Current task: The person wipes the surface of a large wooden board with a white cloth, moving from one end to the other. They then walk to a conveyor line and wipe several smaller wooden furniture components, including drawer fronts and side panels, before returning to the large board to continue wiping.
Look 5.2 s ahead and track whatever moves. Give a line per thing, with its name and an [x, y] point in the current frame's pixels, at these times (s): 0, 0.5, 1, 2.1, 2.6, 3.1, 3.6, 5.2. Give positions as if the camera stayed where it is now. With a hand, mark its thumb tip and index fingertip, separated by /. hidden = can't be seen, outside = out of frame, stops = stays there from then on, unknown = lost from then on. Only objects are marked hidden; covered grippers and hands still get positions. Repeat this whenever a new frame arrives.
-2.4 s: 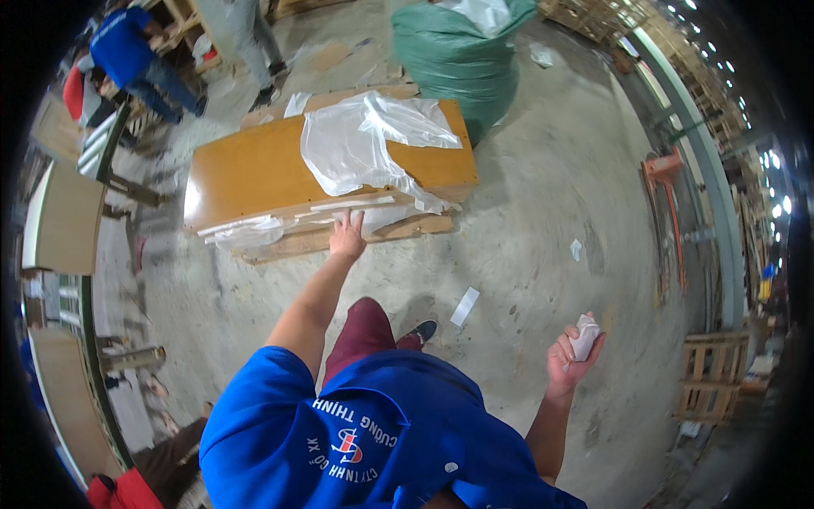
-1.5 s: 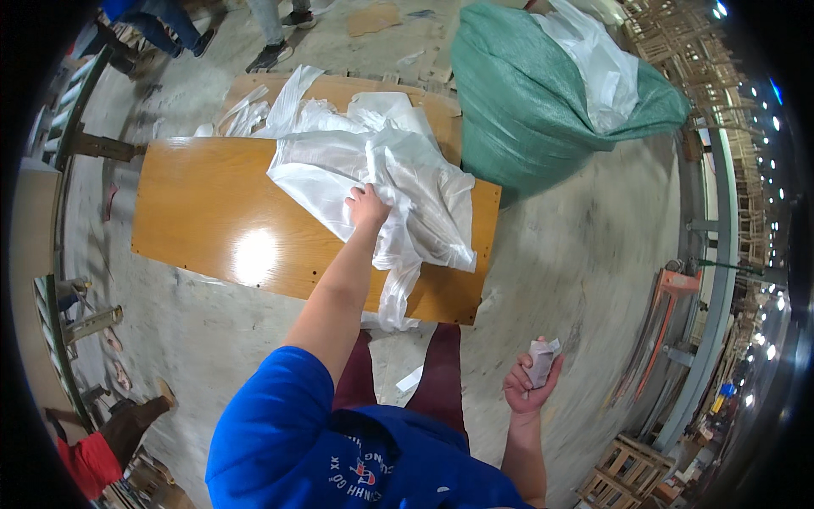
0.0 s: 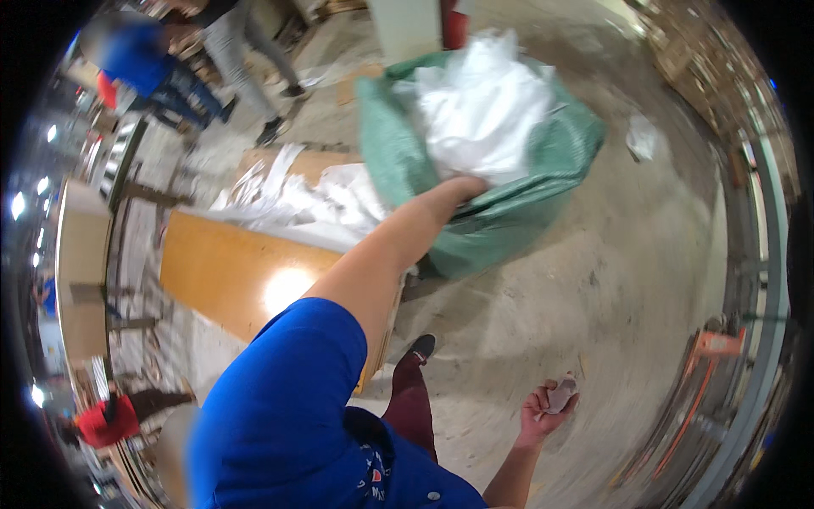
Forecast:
small white glue pouch: [561, 393] [407, 359] [183, 355] [176, 240] [181, 211] [182, 210] [176, 233] [169, 279]
white foam wrapping sheet: [481, 112] [470, 91] [470, 91] [470, 91] hidden hidden hidden hidden
left hand: [477, 187]/[478, 178] [297, 335]/[299, 325] [209, 477]/[212, 475] [178, 358]/[182, 356] [180, 376]/[184, 378] [181, 366]/[185, 366] [184, 367]/[188, 368] [189, 374]/[193, 375]
right hand: [577, 391]/[570, 370] [422, 353]/[398, 331] [182, 348]/[178, 346] [171, 239]/[177, 231] [176, 212]/[182, 202] [178, 212]/[183, 203] [173, 234]/[175, 226] [168, 281]/[168, 274]

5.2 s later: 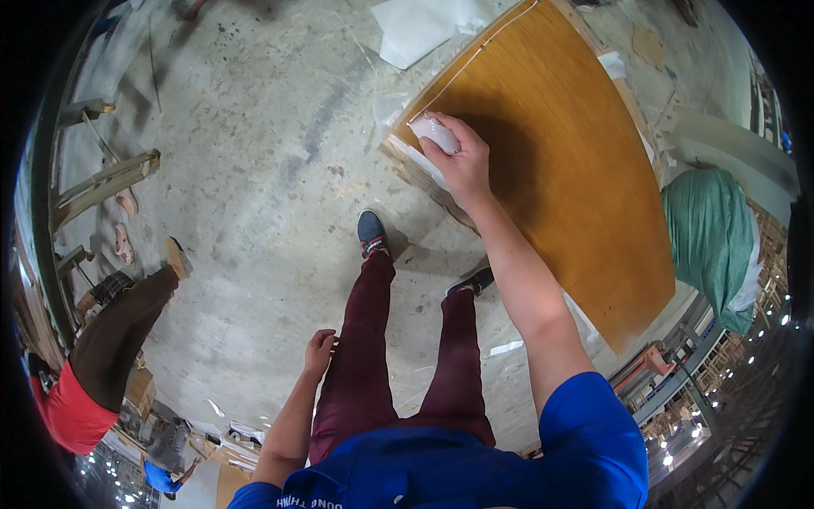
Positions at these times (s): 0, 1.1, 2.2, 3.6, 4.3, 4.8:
small white glue pouch: [435, 134] [496, 211] [553, 279] [593, 338] [603, 348] [609, 359]
left hand: [332, 334]/[336, 330] [334, 331]/[337, 326] [367, 315]/[368, 309] [617, 278]/[618, 275] [629, 267]/[637, 252] [628, 265]/[635, 250]
right hand: [425, 139]/[432, 116] [487, 214]/[499, 196] [545, 277]/[562, 268] [591, 336]/[599, 335] [602, 346]/[609, 345] [610, 356]/[613, 358]

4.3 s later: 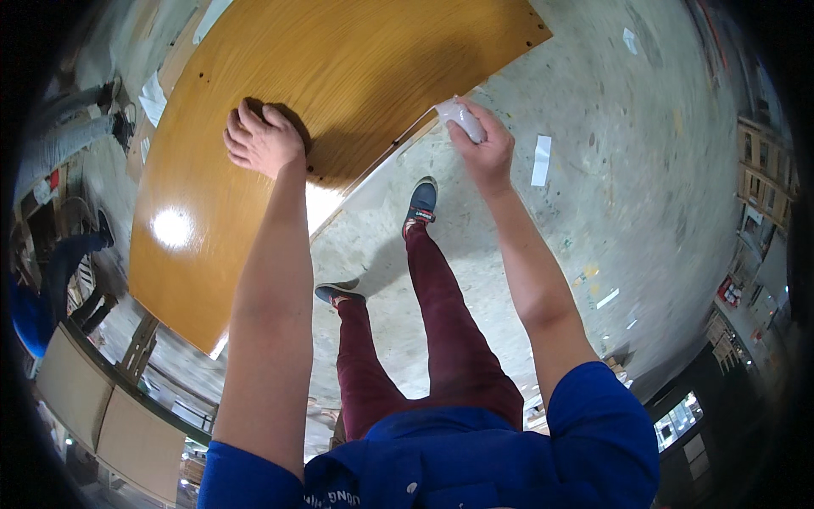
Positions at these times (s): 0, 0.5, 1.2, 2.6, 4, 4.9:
small white glue pouch: [460, 120] [546, 66] [560, 47] outside [229, 47] [249, 81]
left hand: [267, 106]/[242, 101] [264, 113]/[239, 109] [263, 117]/[237, 114] [275, 121]/[246, 115] [282, 111]/[258, 100] [237, 177]/[216, 172]
right hand: [453, 123]/[461, 101] [537, 64]/[550, 52] [553, 44]/[564, 34] outside [218, 50]/[219, 34] [239, 91]/[239, 72]

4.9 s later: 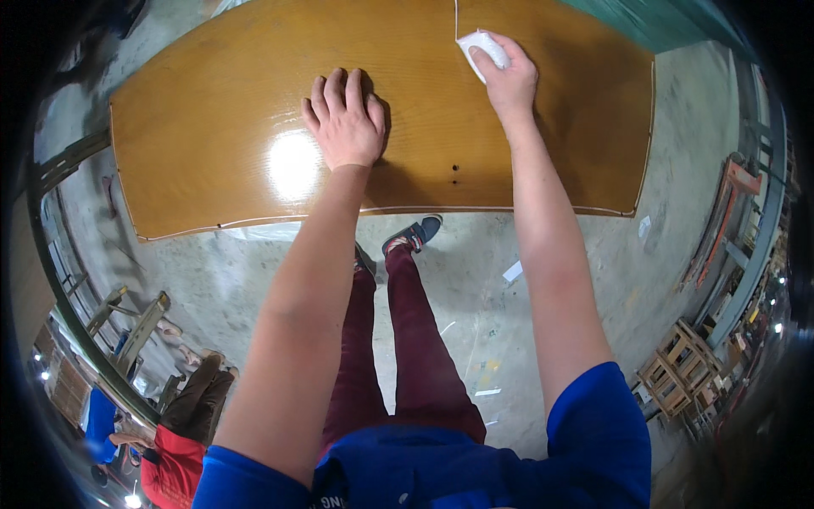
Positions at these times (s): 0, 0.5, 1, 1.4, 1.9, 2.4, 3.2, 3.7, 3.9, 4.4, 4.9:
small white glue pouch: [483, 52] [483, 170] [481, 187] [499, 228] [300, 446] [240, 481] [280, 494] [248, 486] [245, 487] [228, 479] [190, 462]
left hand: [372, 97]/[357, 71] [340, 141]/[334, 122] [326, 320]/[332, 316] [326, 350]/[325, 337] outside outside outside outside outside outside [215, 470]/[213, 471]
right hand: [472, 49]/[482, 34] [473, 168]/[483, 151] [472, 187]/[482, 169] [516, 222]/[490, 208] [295, 447]/[288, 449] [230, 484]/[233, 483] [275, 495]/[280, 495] [242, 486]/[247, 487] [240, 487]/[243, 488] [224, 479]/[225, 479] [188, 464]/[186, 460]

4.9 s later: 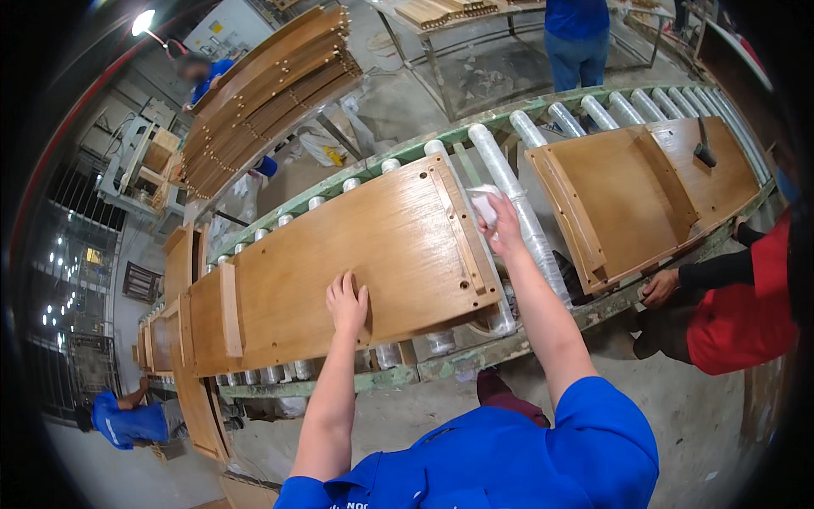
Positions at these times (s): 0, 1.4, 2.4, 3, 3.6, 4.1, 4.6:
small white glue pouch: [483, 204] [495, 262] [462, 151] [465, 165] [487, 213] [506, 260] [510, 290]
right hand: [490, 194]/[483, 190] [490, 266]/[496, 256] [452, 153]/[461, 143] [457, 166]/[465, 158] [481, 214]/[485, 204] [501, 262]/[506, 251] [504, 292]/[508, 279]

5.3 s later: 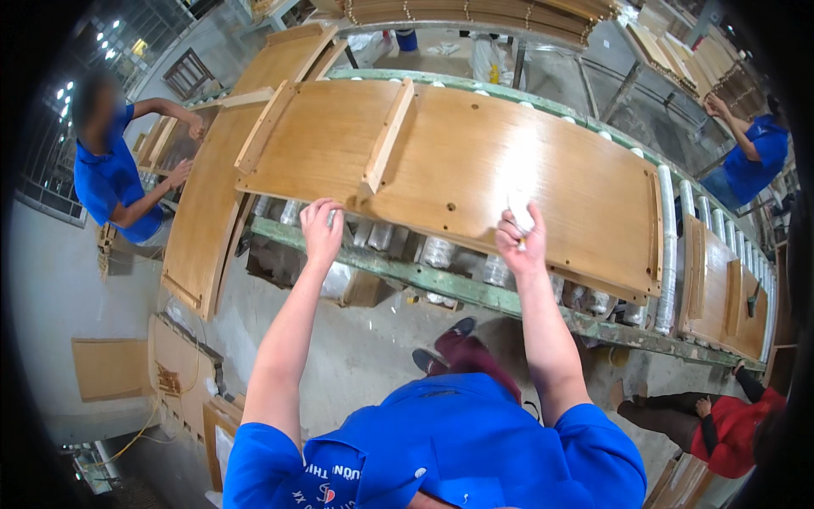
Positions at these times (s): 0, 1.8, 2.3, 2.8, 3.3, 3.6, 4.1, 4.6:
small white glue pouch: [520, 214] [414, 171] [432, 99] [430, 109] [408, 175] [404, 194] [401, 215] [310, 128]
left hand: [340, 212]/[338, 205] [364, 166]/[361, 147] [367, 168]/[363, 149] [367, 167]/[363, 148] [367, 165]/[363, 146] [369, 164]/[365, 146] [369, 163]/[364, 146] [383, 161]/[380, 147]
right hand: [531, 202]/[513, 204] [417, 166]/[422, 161] [424, 92]/[436, 91] [424, 102]/[435, 101] [404, 169]/[413, 165] [398, 189]/[408, 185] [400, 207]/[402, 200] [309, 116]/[305, 121]

